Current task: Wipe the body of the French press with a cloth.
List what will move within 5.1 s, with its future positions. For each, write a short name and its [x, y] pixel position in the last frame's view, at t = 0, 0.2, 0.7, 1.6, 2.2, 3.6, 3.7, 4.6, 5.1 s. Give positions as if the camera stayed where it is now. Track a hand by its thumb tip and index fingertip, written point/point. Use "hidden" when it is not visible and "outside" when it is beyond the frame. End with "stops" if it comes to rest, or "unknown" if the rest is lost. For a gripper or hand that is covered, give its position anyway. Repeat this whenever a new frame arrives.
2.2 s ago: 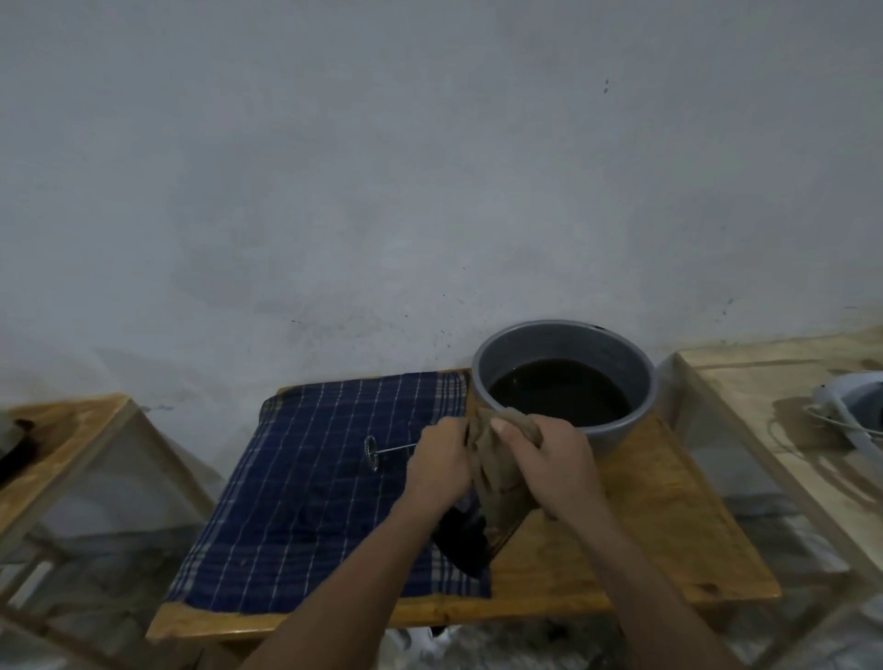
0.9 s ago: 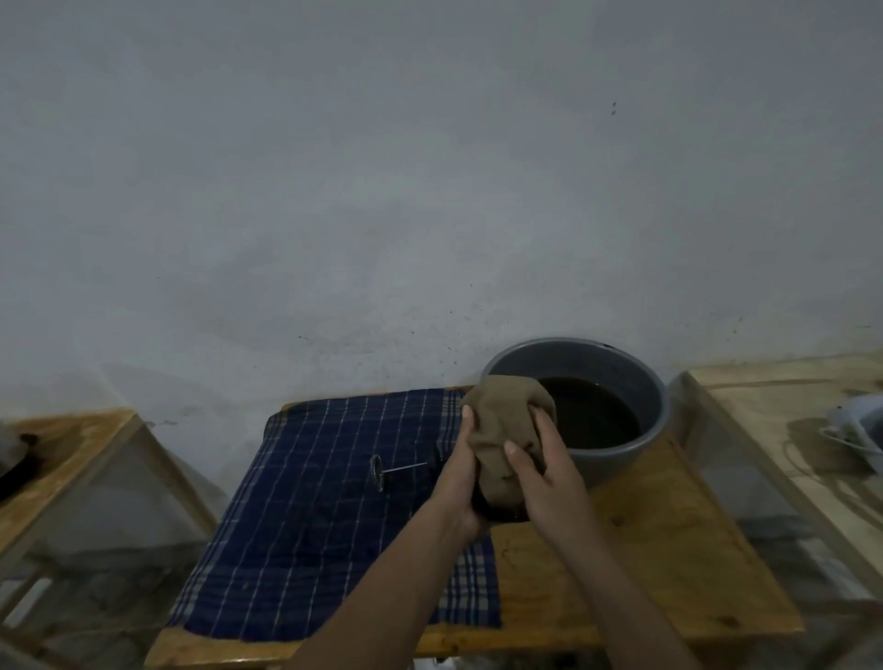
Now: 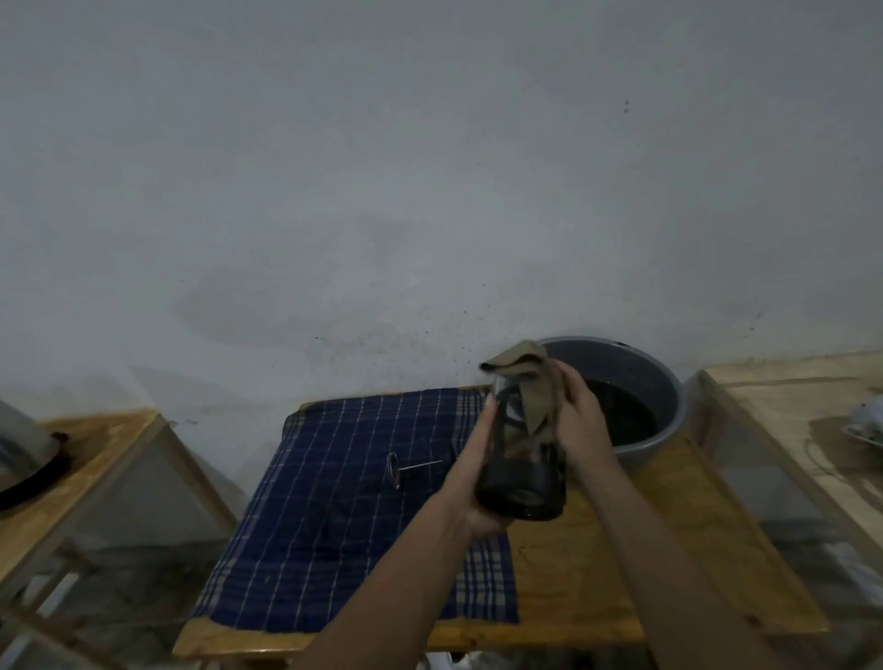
glass French press body with black frame: [523, 453] [510, 478] [501, 459] [457, 466] [506, 472] [455, 432] [457, 436] [501, 441] [498, 392]
brown wiping cloth: [531, 390] [512, 406] [582, 410] [530, 435] [514, 394] [486, 451] [499, 455] [532, 384] [529, 322]
left hand: [505, 402]/[556, 437] [493, 413]/[543, 453] [497, 438]/[520, 448] [445, 443]/[480, 460] [483, 450]/[528, 477] [462, 409]/[500, 436] [454, 405]/[495, 431] [493, 403]/[524, 419] [485, 377]/[500, 365]
right hand: [537, 375]/[531, 360] [522, 382]/[524, 393] [621, 356]/[599, 361] [543, 403]/[528, 408] [540, 363]/[521, 384] [475, 479]/[482, 455] [488, 472]/[493, 455] [516, 349]/[510, 376] [518, 311]/[512, 304]

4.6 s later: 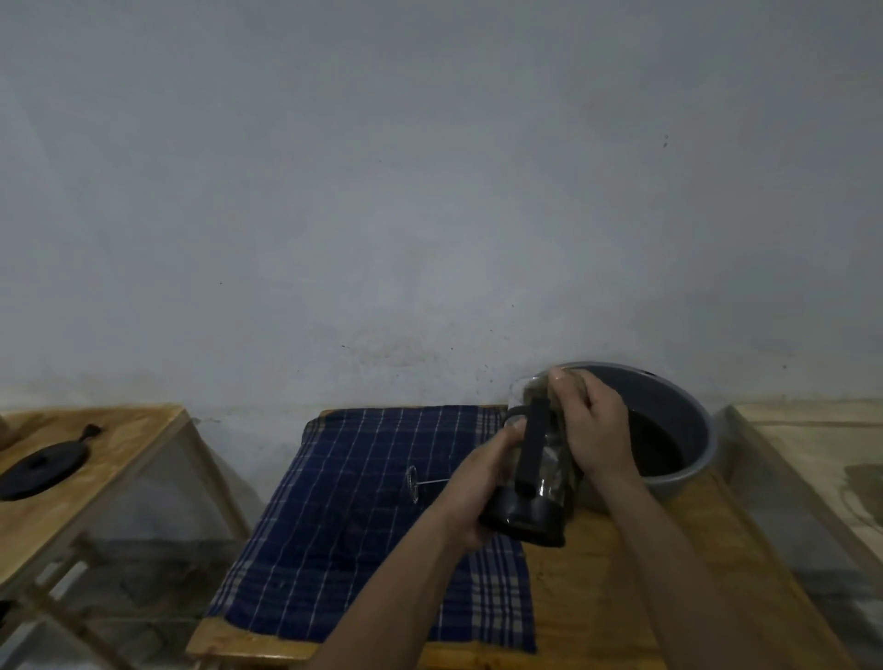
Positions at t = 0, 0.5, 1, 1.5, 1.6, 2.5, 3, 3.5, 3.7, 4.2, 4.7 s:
glass French press body with black frame: [535, 463] [534, 414] [536, 422] [564, 420] [562, 407] [567, 438] [580, 441] [572, 450] [571, 455] [577, 483] [518, 497]
brown wiping cloth: [567, 407] [570, 348] [579, 365] [594, 342] [586, 334] [580, 362] [589, 372] [595, 385] [578, 382] [585, 425] [637, 522]
left hand: [530, 424]/[557, 443] [523, 398]/[536, 387] [523, 402]/[539, 394] [542, 391]/[536, 380] [578, 400]/[566, 382] [570, 397]/[588, 421] [571, 398]/[605, 431] [560, 407]/[593, 443] [573, 417]/[580, 438] [579, 447]/[580, 461] [516, 466]/[533, 484]
right hand: [553, 372]/[545, 399] [559, 335]/[552, 327] [566, 358]/[571, 336] [569, 316]/[578, 349] [562, 312]/[570, 341] [597, 344]/[589, 332] [622, 342]/[595, 351] [592, 340]/[608, 387] [587, 355]/[575, 369] [602, 413]/[591, 407] [650, 472]/[635, 471]

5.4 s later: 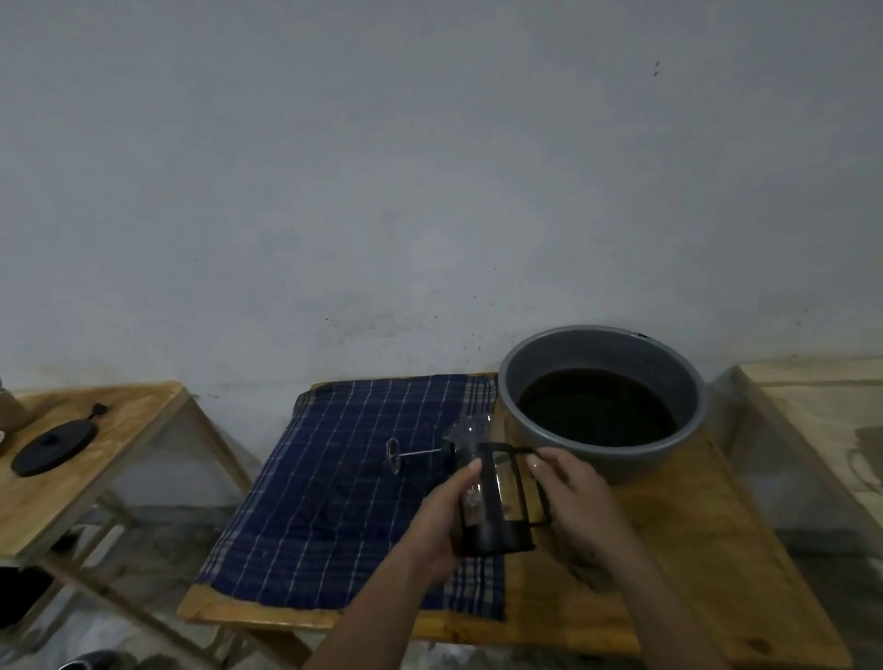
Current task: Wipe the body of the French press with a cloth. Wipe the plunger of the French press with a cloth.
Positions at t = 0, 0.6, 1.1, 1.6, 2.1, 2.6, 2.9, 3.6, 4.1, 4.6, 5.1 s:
glass French press body with black frame: [487, 490] [446, 369] [458, 363] stops
metal plunger with black lid: [424, 452] [424, 452] [424, 452] [424, 452] [427, 448] [462, 484] [511, 504] [480, 522] [559, 550] [585, 528] [572, 492]
brown wiping cloth: [579, 555] [579, 555] [579, 555] [579, 555] [579, 555] [579, 555] [579, 555] [567, 524] [546, 477] [577, 459] [646, 403]
left hand: [480, 465]/[504, 470] [441, 367]/[442, 353] [455, 373]/[452, 359] [440, 378]/[435, 375] [398, 449]/[394, 440] [441, 459]/[441, 466] [509, 490]/[521, 493] [491, 513]/[497, 513] [560, 536]/[576, 560] [596, 523]/[605, 540] [583, 474]/[601, 501]
right hand: [535, 458]/[528, 450] [467, 348]/[467, 351] [474, 362]/[472, 356] [458, 374]/[455, 362] [461, 459]/[449, 444] [495, 491]/[485, 481] [540, 528]/[541, 525] [563, 535]/[564, 525] [548, 454]/[550, 452] [582, 433]/[574, 440] [690, 374]/[682, 361]

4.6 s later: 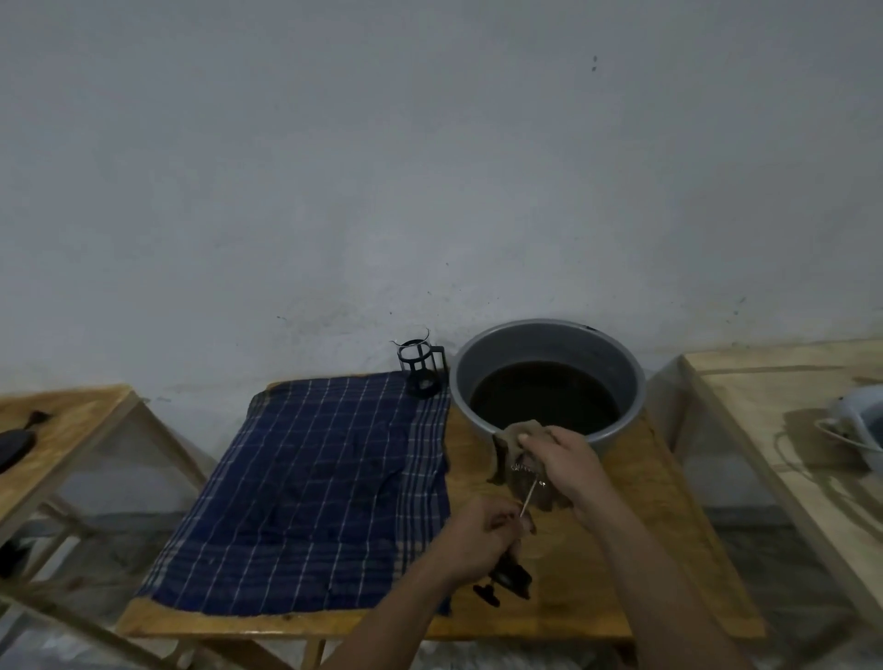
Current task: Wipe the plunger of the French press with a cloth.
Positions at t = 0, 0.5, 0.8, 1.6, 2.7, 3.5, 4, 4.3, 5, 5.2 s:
metal plunger with black lid: [520, 522] [507, 488] [495, 475] [491, 481] [483, 435] [498, 417] [502, 419] [475, 395] [494, 392] [512, 402]
brown wiping cloth: [520, 453] [582, 398] [579, 398] [499, 464] [481, 444] [504, 422] [507, 402] [527, 399] [512, 394] [512, 383]
left hand: [530, 517]/[537, 534] [517, 470]/[532, 496] [503, 458]/[516, 479] [490, 467]/[494, 490] [457, 441]/[478, 452] [460, 422]/[489, 432] [481, 401]/[520, 414] [464, 402]/[507, 416] [464, 384]/[521, 412] [476, 376]/[512, 400]
right hand: [519, 429]/[512, 436] [615, 370]/[610, 356] [593, 370]/[599, 358] [485, 427]/[479, 429] [467, 441]/[463, 433] [493, 401]/[485, 410] [482, 395]/[479, 398] [508, 373]/[497, 368] [482, 389]/[478, 377] [489, 376]/[482, 374]

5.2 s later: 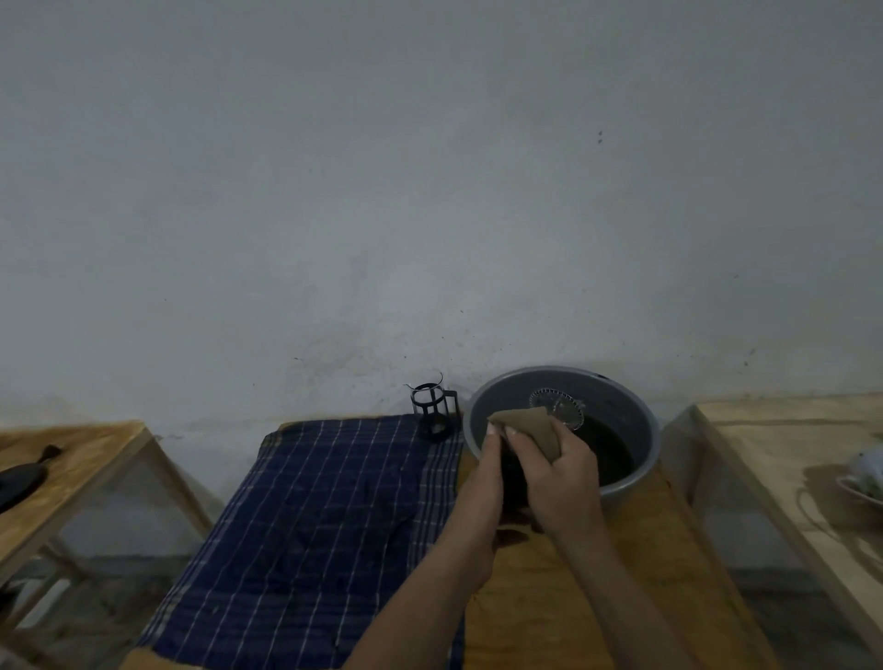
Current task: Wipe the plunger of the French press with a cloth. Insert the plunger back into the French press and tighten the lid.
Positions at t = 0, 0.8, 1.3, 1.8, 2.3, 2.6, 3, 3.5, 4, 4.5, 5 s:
metal plunger with black lid: [530, 450] [517, 473] [514, 490] [466, 534] [441, 538] [452, 521] [441, 443] [430, 392] [414, 346] [416, 353] [427, 375]
brown wiping cloth: [528, 431] [531, 443] [526, 467] [522, 512] [526, 608] stops
left hand: [496, 424]/[529, 448] [495, 454]/[527, 463] [496, 470]/[534, 490] [445, 504]/[487, 539] [421, 511]/[457, 542] [430, 487]/[467, 514] [415, 425]/[449, 441] [408, 379]/[422, 380] [388, 322]/[404, 324] [394, 339]/[401, 336] [402, 360]/[413, 366]
right hand: [509, 425]/[502, 422] [530, 422]/[517, 419] [515, 444]/[512, 443] [518, 485]/[513, 481] [508, 531]/[518, 503] [445, 515]/[442, 489] [426, 435]/[429, 425] [417, 369]/[428, 374] [394, 329]/[400, 321] [397, 329]/[406, 327] [407, 354]/[422, 358]

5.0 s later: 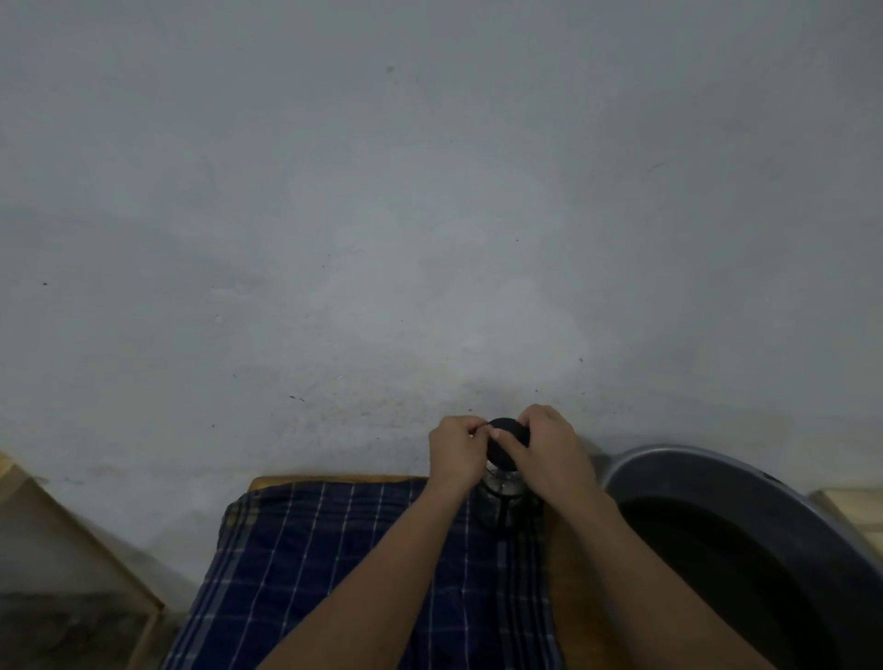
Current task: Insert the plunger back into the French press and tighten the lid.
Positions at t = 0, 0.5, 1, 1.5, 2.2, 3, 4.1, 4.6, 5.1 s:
metal plunger with black lid: [506, 445] [501, 459] [506, 465] stops
left hand: [478, 427]/[495, 436] [460, 442]/[460, 449] outside outside outside outside outside outside outside
right hand: [495, 424]/[518, 431] [507, 443]/[515, 432] outside outside outside outside outside outside outside

